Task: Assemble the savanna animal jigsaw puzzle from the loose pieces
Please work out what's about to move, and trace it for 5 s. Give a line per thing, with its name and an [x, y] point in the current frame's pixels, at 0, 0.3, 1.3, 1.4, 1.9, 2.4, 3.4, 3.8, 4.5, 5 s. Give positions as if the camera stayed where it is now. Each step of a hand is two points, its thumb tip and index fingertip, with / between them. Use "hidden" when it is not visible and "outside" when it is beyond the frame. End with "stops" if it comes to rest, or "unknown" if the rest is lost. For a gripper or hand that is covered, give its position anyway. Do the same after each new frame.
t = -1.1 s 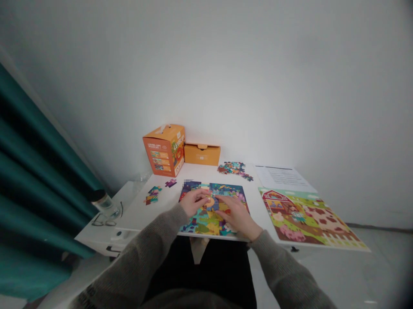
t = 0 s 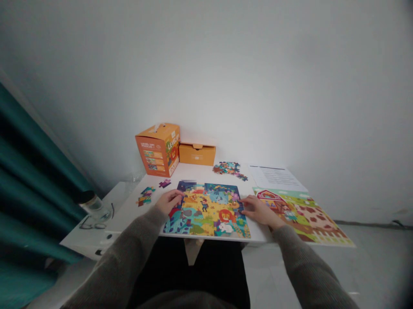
dark blue and orange puzzle piece: [239, 206] [239, 206] [212, 195] [205, 194] [201, 188] [199, 187] [196, 185] [196, 186] [198, 186] [201, 186]
left hand: [183, 197]/[184, 197] [184, 197]/[184, 197] [173, 189]/[174, 189] [179, 189]/[179, 188] [199, 188]/[192, 193] [195, 182]/[193, 188] [188, 190]/[192, 189] [188, 190]/[193, 188] [191, 193]/[198, 189] [196, 191]/[200, 188]
right hand: [243, 211]/[239, 203] [244, 211]/[239, 203] [213, 200]/[211, 189] [210, 199]/[207, 189] [205, 191]/[200, 182] [204, 194]/[201, 183] [203, 190]/[201, 183] [205, 184]/[202, 179] [211, 194]/[201, 188] [209, 190]/[203, 187]

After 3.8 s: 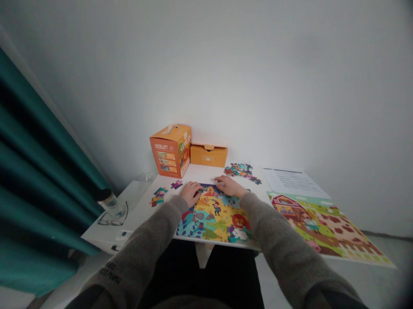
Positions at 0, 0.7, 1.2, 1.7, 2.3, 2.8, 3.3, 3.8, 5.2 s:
left hand: [200, 193]/[204, 190] [203, 196]/[210, 191] [208, 194]/[212, 191] [209, 191]/[214, 189] [188, 186]/[190, 182] [191, 185]/[191, 183] [191, 186]/[191, 184] [191, 184]/[193, 183] [165, 189]/[166, 186]
right hand: [217, 187]/[214, 181] [224, 197]/[213, 191] [221, 193]/[215, 189] [220, 194]/[217, 190] [252, 188]/[245, 185] [256, 191]/[251, 189] [255, 192]/[250, 189] [249, 190]/[247, 189] [255, 191]/[253, 186]

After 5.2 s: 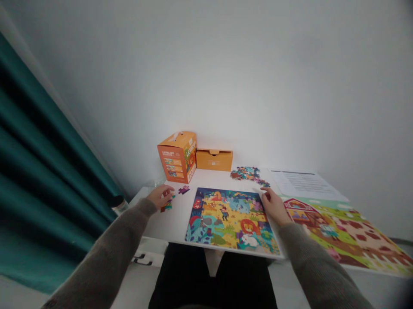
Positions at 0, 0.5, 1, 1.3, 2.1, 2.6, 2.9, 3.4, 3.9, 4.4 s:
teal and purple puzzle piece: [171, 197] [170, 197] [189, 202] [207, 210] [212, 218] [220, 222] [235, 219] [262, 213] [261, 212] hidden
left hand: [174, 195]/[174, 192] [172, 202]/[169, 195] [188, 205]/[189, 200] [207, 212]/[207, 206] [212, 211]/[211, 208] [219, 214]/[218, 212] [211, 209]/[211, 207] [198, 204]/[199, 204] [199, 205]/[200, 206] [235, 215]/[239, 216]
right hand: [264, 195]/[261, 189] [263, 195]/[260, 190] [258, 195]/[254, 189] [217, 206]/[213, 194] [216, 216]/[216, 213] [228, 229]/[222, 220] [244, 227]/[240, 218] [270, 221]/[268, 216] [271, 219]/[263, 213] [272, 215]/[264, 212]

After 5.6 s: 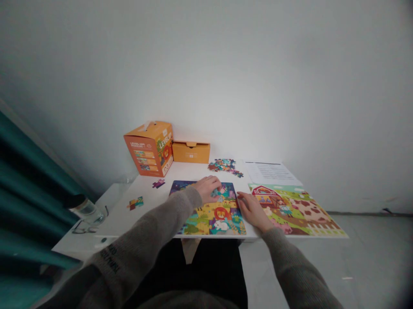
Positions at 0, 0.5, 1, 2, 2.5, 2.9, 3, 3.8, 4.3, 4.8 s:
teal and purple puzzle piece: [221, 191] [185, 189] [180, 194] [194, 209] [192, 214] [190, 227] [191, 227] [205, 227] stops
left hand: [217, 196]/[218, 192] [179, 195]/[178, 193] [174, 203]/[173, 201] [186, 215]/[189, 203] [190, 211]/[188, 207] [177, 220]/[178, 222] [177, 224]/[178, 226] [204, 237]/[204, 226] [201, 236]/[205, 229] [202, 236]/[206, 230]
right hand: [241, 202]/[237, 194] [240, 202]/[236, 198] [240, 202]/[236, 198] [197, 207]/[199, 197] [196, 224]/[191, 207] [195, 236]/[190, 221] [194, 236]/[190, 222] [207, 235]/[205, 220] [216, 232]/[210, 231] [218, 235]/[209, 233]

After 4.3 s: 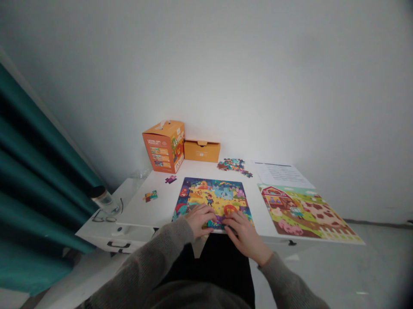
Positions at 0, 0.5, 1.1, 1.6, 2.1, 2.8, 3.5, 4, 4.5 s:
orange and green puzzle piece: [150, 196] [150, 196] [150, 196] [150, 196] [201, 210] [204, 210] [204, 211] [207, 210] [211, 210]
left hand: [212, 230]/[216, 223] [213, 229]/[217, 225] [169, 199]/[171, 197] [152, 201]/[155, 191] [199, 212]/[198, 205] [203, 206]/[203, 202] [202, 209]/[194, 211] [204, 210]/[198, 209] [205, 210]/[199, 211]
right hand: [227, 227]/[221, 225] [229, 229]/[221, 227] [228, 229]/[220, 224] [227, 230]/[221, 225] [216, 218]/[211, 207] [209, 207]/[206, 201] [211, 206]/[208, 203] [211, 207]/[209, 200] [216, 218]/[214, 201]

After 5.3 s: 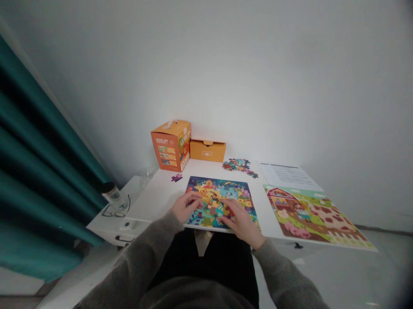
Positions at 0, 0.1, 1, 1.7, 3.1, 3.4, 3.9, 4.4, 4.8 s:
orange and green puzzle piece: [219, 210] [221, 209] [210, 211] [208, 215] [209, 220] stops
left hand: [202, 201]/[200, 200] [199, 200]/[198, 199] [206, 206]/[203, 202] [202, 207]/[203, 205] [202, 226]/[205, 221] [201, 225]/[205, 221] [204, 226]/[208, 221] [203, 226]/[208, 222] [202, 221]/[206, 217]
right hand: [222, 217]/[219, 201] [222, 216]/[220, 201] [211, 218]/[212, 203] [211, 224]/[210, 216] [217, 228]/[210, 219] [217, 228]/[210, 220] [218, 228]/[210, 220] [216, 228]/[214, 222] [217, 228]/[213, 223]

